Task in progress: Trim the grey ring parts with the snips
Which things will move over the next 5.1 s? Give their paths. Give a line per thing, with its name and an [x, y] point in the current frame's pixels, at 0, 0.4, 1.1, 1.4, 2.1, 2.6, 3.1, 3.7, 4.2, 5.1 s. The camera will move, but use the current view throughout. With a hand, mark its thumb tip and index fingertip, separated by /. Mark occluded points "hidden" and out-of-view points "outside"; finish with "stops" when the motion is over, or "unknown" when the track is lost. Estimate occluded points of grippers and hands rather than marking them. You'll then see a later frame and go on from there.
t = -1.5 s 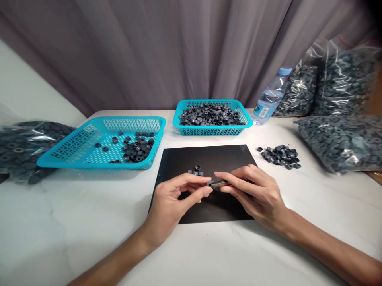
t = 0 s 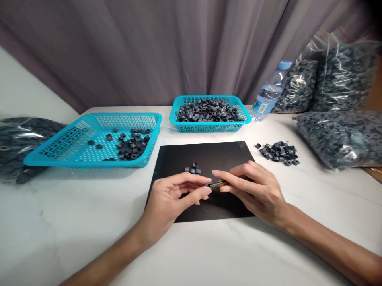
small metal thread snips: [220, 184] [221, 183] [221, 184] [222, 182] [220, 183] [222, 181] [225, 175] [220, 174] stops
grey ring part: [208, 185] [209, 185] [209, 185] [209, 185] [208, 185] [209, 184] [189, 167] hidden hidden hidden
grey ring part: [195, 165] [195, 165] [195, 165] [195, 165] [195, 165] [195, 165] [195, 165] [195, 165] [196, 170] [199, 179]
left hand: [211, 191]/[213, 183] [211, 191]/[213, 184] [211, 192]/[212, 185] [211, 191]/[212, 184] [211, 191]/[211, 184] [211, 190]/[211, 183] [186, 168]/[185, 161] [177, 164]/[186, 154] [192, 173]/[196, 168] [201, 183]/[198, 182]
right hand: [226, 186]/[213, 173] [224, 185]/[215, 173] [225, 186]/[216, 174] [228, 186]/[216, 172] [225, 186]/[213, 173] [229, 182]/[214, 169] [228, 179]/[219, 162] [224, 178]/[214, 162] [221, 179]/[213, 162] [223, 178]/[216, 165]

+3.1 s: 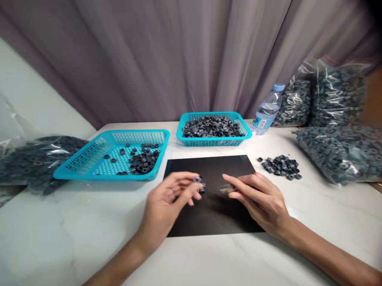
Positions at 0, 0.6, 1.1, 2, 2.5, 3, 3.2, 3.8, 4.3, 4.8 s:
grey ring part: [202, 179] [202, 179] [204, 184] [206, 193] [213, 194] [213, 196] [210, 195] [209, 190] [197, 177] hidden
left hand: [194, 181]/[194, 175] [186, 177]/[194, 168] [199, 185]/[203, 181] [208, 195]/[205, 195] [214, 195]/[213, 194] [218, 197]/[213, 200] [216, 197]/[207, 198] [213, 195]/[214, 187] [194, 177]/[197, 171] [162, 164]/[164, 152]

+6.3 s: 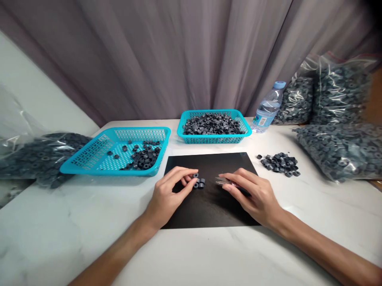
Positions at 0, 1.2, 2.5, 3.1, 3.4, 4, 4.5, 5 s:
small metal thread snips: [226, 182] [225, 182] [225, 183] [225, 182] [225, 181] [226, 182] [231, 193] [228, 196]
grey ring part: [195, 176] [199, 183] [204, 186] [211, 190] [210, 191] hidden hidden hidden
left hand: [194, 180]/[200, 173] [201, 176]/[206, 189] [204, 180]/[210, 188] [209, 189]/[213, 186] [208, 189]/[211, 184] [154, 151]/[162, 145] [205, 182]/[213, 181] [208, 186]/[215, 184]
right hand: [226, 186]/[220, 178] [226, 186]/[220, 179] [225, 188]/[221, 178] [224, 187]/[221, 178] [224, 186]/[222, 177] [225, 186]/[221, 177] [230, 201]/[219, 189] [229, 202]/[222, 190]

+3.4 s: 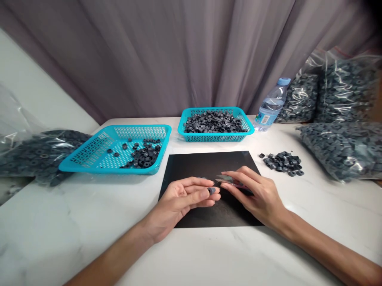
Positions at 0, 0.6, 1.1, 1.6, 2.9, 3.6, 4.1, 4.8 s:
small metal thread snips: [227, 180] [228, 181] [234, 193] [231, 195] [231, 195] [237, 196] [236, 191] [242, 162]
left hand: [210, 188]/[213, 183] [154, 149]/[163, 142] [207, 181]/[215, 180] [210, 185]/[218, 184] [213, 189]/[217, 183] [211, 186]/[218, 184] [210, 185]/[218, 182] [204, 180]/[196, 186]
right hand: [226, 185]/[223, 176] [227, 186]/[223, 176] [233, 201]/[221, 188] [232, 202]/[224, 189] [229, 200]/[222, 185] [234, 200]/[222, 186] [234, 193]/[218, 184] [243, 161]/[235, 170]

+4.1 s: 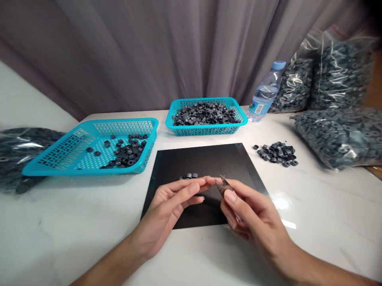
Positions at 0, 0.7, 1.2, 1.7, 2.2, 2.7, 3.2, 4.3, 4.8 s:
small metal thread snips: [227, 190] [234, 157] [224, 169] stops
grey ring part: [181, 180] [181, 180] [181, 180] [180, 173] [197, 188] [197, 189] [197, 189] [145, 157] hidden
left hand: [199, 184]/[208, 180] [192, 179]/[184, 186] [190, 185]/[184, 172] [180, 176]/[180, 172] [200, 193]/[195, 186] [199, 192]/[197, 186] [198, 190]/[193, 186] [153, 155]/[153, 149] [181, 183]/[185, 176]
right hand: [225, 192]/[208, 182] [235, 155]/[228, 164] [221, 170]/[218, 168] stops

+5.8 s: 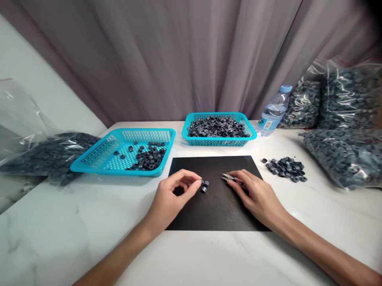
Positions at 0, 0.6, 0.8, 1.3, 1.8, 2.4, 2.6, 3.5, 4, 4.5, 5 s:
grey ring part: [200, 182] [205, 185] [205, 184] [186, 166] hidden hidden hidden hidden hidden hidden hidden
grey ring part: [204, 189] [204, 189] [204, 189] [204, 189] [204, 189] [204, 188] [204, 184] [207, 182] [209, 185] [212, 190] [212, 192]
left hand: [201, 183]/[202, 182] [205, 179]/[206, 189] [205, 180]/[205, 188] [182, 162]/[184, 168] [160, 155]/[172, 148] [203, 189]/[204, 190] [205, 185]/[202, 183] [200, 175]/[211, 178] [212, 191]/[212, 180] [215, 195]/[216, 188] [215, 196]/[215, 191]

